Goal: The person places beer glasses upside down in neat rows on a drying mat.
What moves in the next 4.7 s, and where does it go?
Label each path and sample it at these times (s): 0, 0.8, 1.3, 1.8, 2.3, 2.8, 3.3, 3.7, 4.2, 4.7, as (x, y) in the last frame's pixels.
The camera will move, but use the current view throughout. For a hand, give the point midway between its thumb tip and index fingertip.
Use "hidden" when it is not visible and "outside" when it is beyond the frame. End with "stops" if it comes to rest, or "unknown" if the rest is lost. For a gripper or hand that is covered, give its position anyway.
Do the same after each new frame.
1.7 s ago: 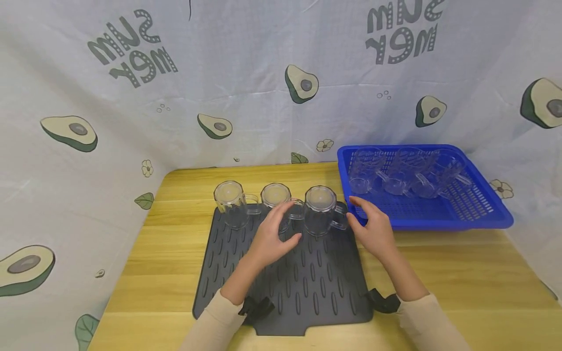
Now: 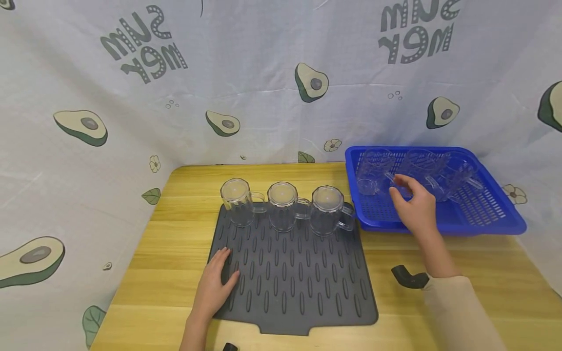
clear beer glass with handle: (371, 174) (371, 174) (371, 174) (371, 175) (371, 177) (374, 182) (377, 183) (380, 174) (382, 166) (371, 168)
right hand: (406, 181) (406, 175) (403, 177) (397, 180) (395, 186) (399, 181) (405, 178) (411, 172) (416, 166) (407, 169)

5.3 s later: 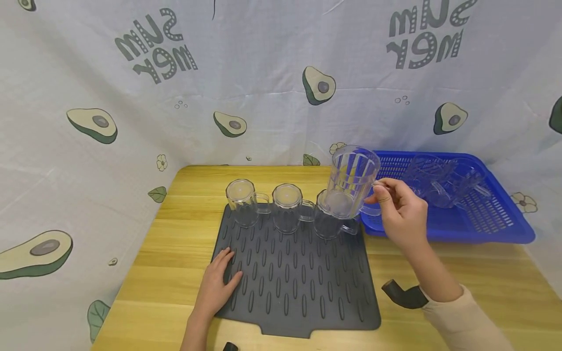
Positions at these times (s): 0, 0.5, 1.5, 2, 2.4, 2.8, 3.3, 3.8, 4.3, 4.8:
clear beer glass with handle: (350, 182) (331, 194) (302, 211) (296, 220) (294, 223) (293, 225) (292, 225) (285, 234) (281, 250) (279, 257)
right hand: (387, 185) (366, 196) (337, 217) (330, 224) (327, 228) (326, 229) (325, 231) (319, 245) (316, 263) (314, 273)

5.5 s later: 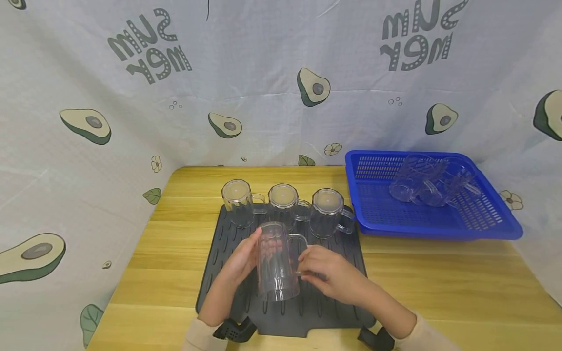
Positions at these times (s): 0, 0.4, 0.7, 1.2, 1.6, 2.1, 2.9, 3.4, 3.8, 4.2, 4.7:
clear beer glass with handle: (277, 262) (276, 266) (275, 268) (276, 272) (277, 276) (275, 276) (273, 270) (270, 271) (264, 265) (253, 253) (240, 237)
left hand: (279, 233) (280, 236) (279, 238) (281, 243) (283, 242) (282, 242) (281, 247) (280, 251) (270, 248) (256, 239) (242, 231)
right hand: (310, 279) (310, 282) (310, 284) (311, 272) (311, 250) (309, 250) (305, 256) (301, 264) (294, 260) (282, 248) (266, 235)

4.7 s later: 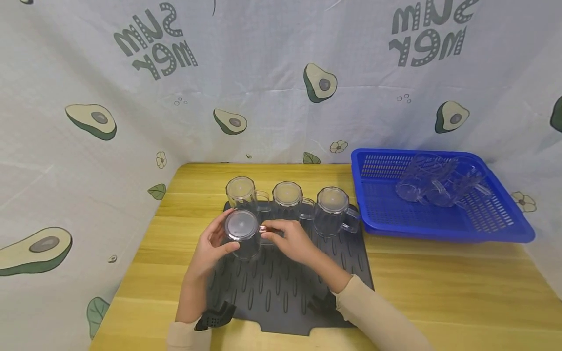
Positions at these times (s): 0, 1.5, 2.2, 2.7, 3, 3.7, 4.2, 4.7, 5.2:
left hand: (245, 228) (231, 226) (240, 253) (247, 270) stops
right hand: (270, 233) (264, 226) (290, 225) (328, 212) (358, 202) (431, 179) (456, 179) (449, 186) (442, 189)

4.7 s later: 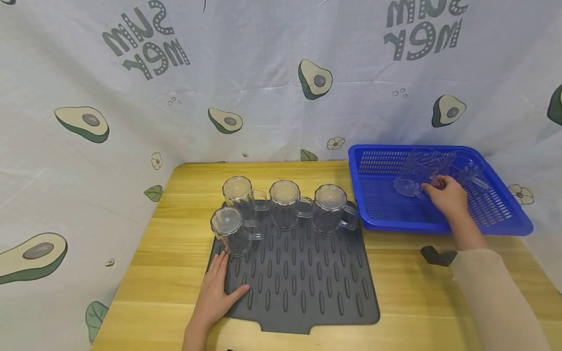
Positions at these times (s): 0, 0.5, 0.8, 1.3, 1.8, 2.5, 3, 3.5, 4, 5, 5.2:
clear beer glass with handle: (414, 174) (414, 174) (414, 174) (416, 175) (419, 182) (416, 176) (413, 170) (407, 169) (395, 172) (365, 190) (358, 194)
right hand: (446, 181) (440, 184) (437, 186) (441, 182) (446, 178) (448, 172) (445, 168) (442, 167) (432, 173) (404, 195) (397, 200)

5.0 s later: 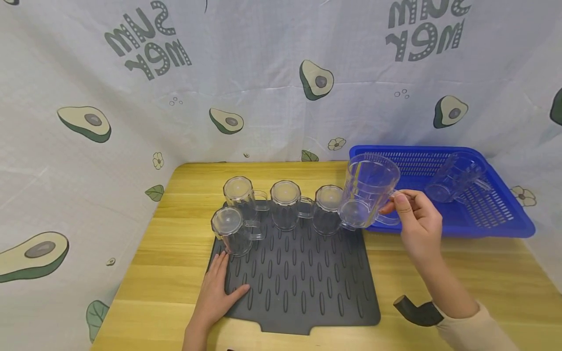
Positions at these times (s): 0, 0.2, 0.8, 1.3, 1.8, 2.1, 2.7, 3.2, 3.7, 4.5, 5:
clear beer glass with handle: (365, 191) (358, 196) (331, 206) (307, 215) (295, 222) (290, 226) (288, 227) (286, 229) (283, 248) (286, 262) (287, 267)
right hand: (405, 196) (397, 201) (369, 213) (345, 221) (330, 227) (326, 229) (323, 231) (321, 237) (318, 260) (321, 284) (324, 289)

